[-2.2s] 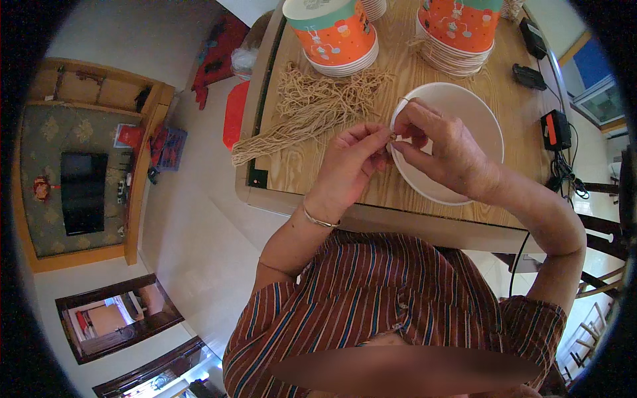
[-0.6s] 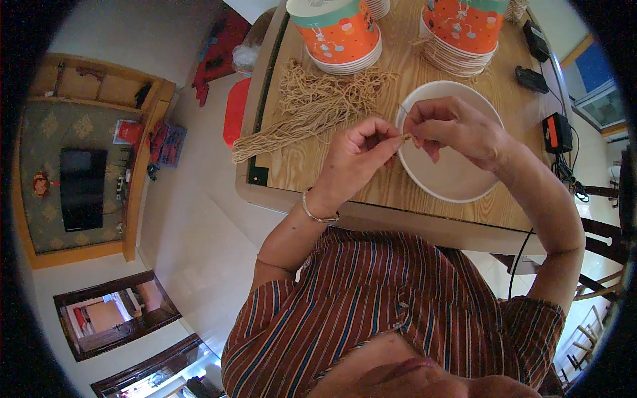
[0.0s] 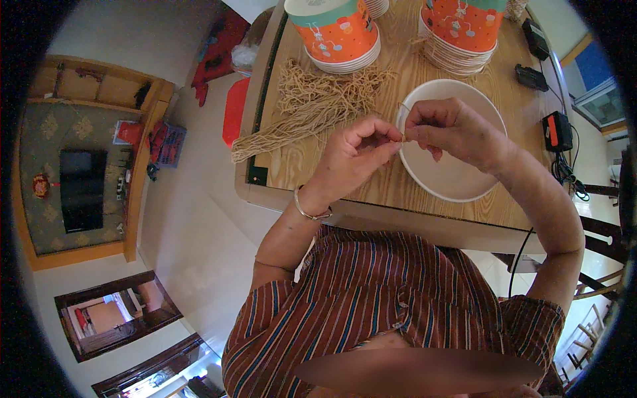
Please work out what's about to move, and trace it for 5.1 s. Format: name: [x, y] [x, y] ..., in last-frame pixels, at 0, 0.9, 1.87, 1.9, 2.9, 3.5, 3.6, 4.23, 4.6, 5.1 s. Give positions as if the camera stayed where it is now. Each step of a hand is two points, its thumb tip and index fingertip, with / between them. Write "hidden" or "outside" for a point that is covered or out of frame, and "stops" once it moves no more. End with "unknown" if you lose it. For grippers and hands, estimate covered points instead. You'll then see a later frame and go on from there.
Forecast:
orange paper tub with white interior: [452, 140] [453, 139] [456, 139] [456, 139] [457, 140] [462, 149] [462, 150] [459, 143] [459, 140] [457, 137]
piece of tan twine: [405, 138] [406, 140] [400, 135] [400, 135] [396, 128] [412, 138] [411, 140] [406, 134] [404, 137] [430, 116]
right hand: [410, 136]/[412, 141] [409, 137]/[419, 143] [402, 136]/[415, 142] [402, 135]/[415, 142] [400, 137]/[414, 139] [414, 112]/[403, 87] [407, 112]/[397, 87] [406, 118]/[391, 97] [403, 125]/[390, 104] [432, 87]/[428, 80]

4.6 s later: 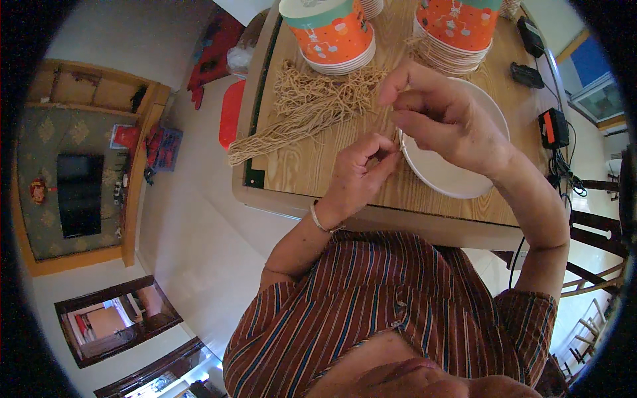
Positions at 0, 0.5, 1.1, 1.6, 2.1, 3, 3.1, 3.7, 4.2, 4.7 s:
orange paper tub with white interior: [455, 139] [452, 137] [453, 151] [453, 151] [448, 148] [450, 154] stops
piece of tan twine: [400, 137] [425, 116] [464, 118] [479, 142] [451, 129] [409, 127] [407, 129] [410, 120] [405, 131] [412, 125]
left hand: [396, 158]/[393, 153] [381, 149]/[403, 133] [450, 215]/[463, 196] [429, 113]/[434, 104] [409, 178]/[421, 164] [407, 141]/[400, 137] [399, 136]/[397, 134] [379, 110]/[380, 131] [393, 127]/[394, 125] [370, 100]/[382, 116]
right hand: [399, 126]/[386, 105] [426, 87]/[423, 81] [432, 54]/[425, 63] [448, 69]/[445, 83] [441, 112]/[446, 113] [413, 136]/[401, 114] [413, 141]/[403, 128] [424, 129]/[424, 134] [407, 144]/[398, 109] [418, 133]/[422, 135]

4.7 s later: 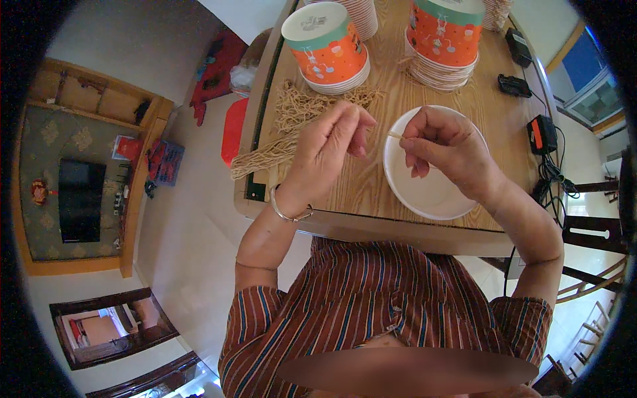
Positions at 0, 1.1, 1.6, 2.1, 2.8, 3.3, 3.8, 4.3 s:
orange paper tub with white interior: [436, 162] [436, 162] [436, 162] [436, 162] [436, 162] [438, 172] stops
piece of tan twine: [400, 137] [399, 146] [401, 143] [402, 142] [427, 172] [417, 175] [412, 167] [410, 161]
left hand: [361, 115]/[373, 130] [388, 146]/[388, 151] [392, 148]/[391, 147] [393, 144]/[391, 137] [378, 132]/[373, 129] [387, 164]/[378, 170] [382, 153]/[384, 157] [388, 156]/[393, 144]
right hand: [405, 144]/[409, 146] [406, 153]/[414, 142] [412, 157]/[413, 145] [417, 155]/[417, 143] [414, 142]/[415, 146] [411, 156]/[412, 163] [410, 163]/[406, 173] [409, 160]/[406, 173]

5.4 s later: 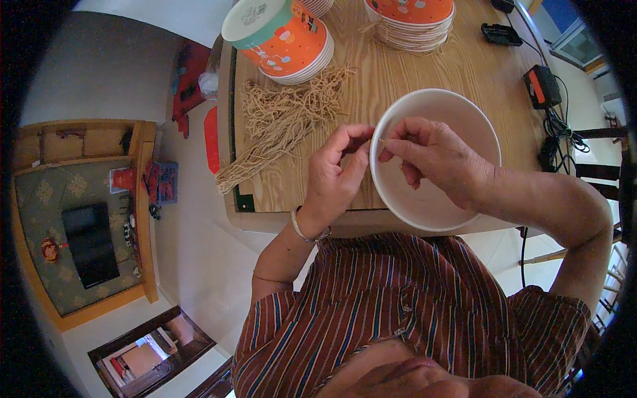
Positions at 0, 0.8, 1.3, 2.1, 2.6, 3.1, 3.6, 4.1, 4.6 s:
orange paper tub with white interior: [435, 160] [433, 161] [431, 160] [437, 154] [446, 147] [444, 155] stops
piece of tan twine: [384, 141] [376, 146] [393, 126] [409, 125] [402, 147] [406, 156] [385, 158] [384, 149] [383, 152]
left hand: [368, 148]/[372, 132] [337, 128]/[343, 124] [364, 118]/[375, 113] [400, 125]/[405, 117] [382, 173]/[396, 166] [390, 189]/[398, 182] [380, 168]/[379, 161] [376, 151]/[374, 143] [377, 149]/[373, 145]
right hand: [387, 145]/[386, 155] [381, 156]/[383, 161] [390, 162]/[391, 158] [402, 166]/[398, 153] [394, 136]/[409, 155] [388, 140]/[400, 160] [390, 157]/[392, 160] [388, 164]/[390, 159] [388, 163]/[390, 162]

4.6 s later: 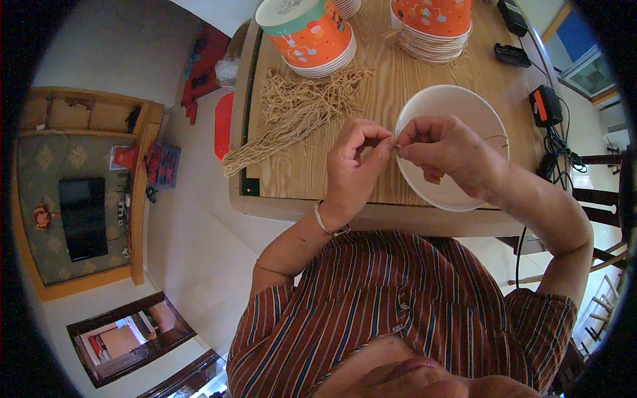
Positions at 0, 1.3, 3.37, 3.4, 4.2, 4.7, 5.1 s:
right hand: [400, 154]/[401, 154] [400, 155]/[402, 153] [407, 148]/[407, 142] [407, 148]/[407, 143] [408, 151]/[411, 143] [405, 152]/[407, 155] [405, 151]/[406, 141]

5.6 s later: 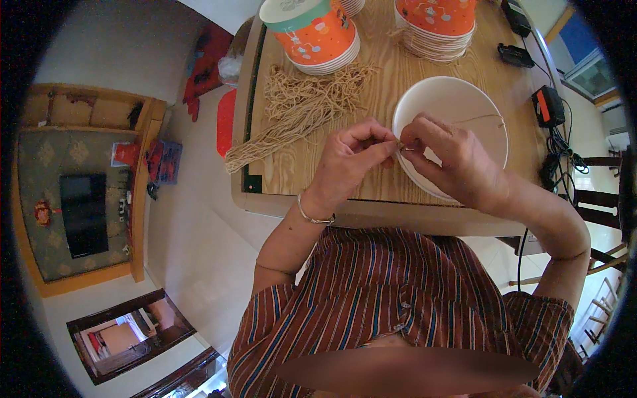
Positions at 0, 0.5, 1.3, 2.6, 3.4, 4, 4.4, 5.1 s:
piece of tan twine: [448, 124] [448, 124] [469, 121] [405, 146] [408, 150] [412, 151] [408, 143] [401, 143]
left hand: [391, 145]/[395, 146] [394, 146]/[396, 148] [399, 154]/[397, 150] [392, 141]/[396, 145] [396, 157]/[398, 148] [398, 155]/[397, 150] [392, 150]/[393, 144] [392, 153]/[393, 148]
right hand: [414, 155]/[412, 144] [419, 164]/[412, 145] [411, 147]/[418, 143] [413, 144]/[415, 147] [415, 144]/[421, 159] [420, 154]/[427, 158] [413, 147]/[420, 149] [405, 139]/[412, 139]

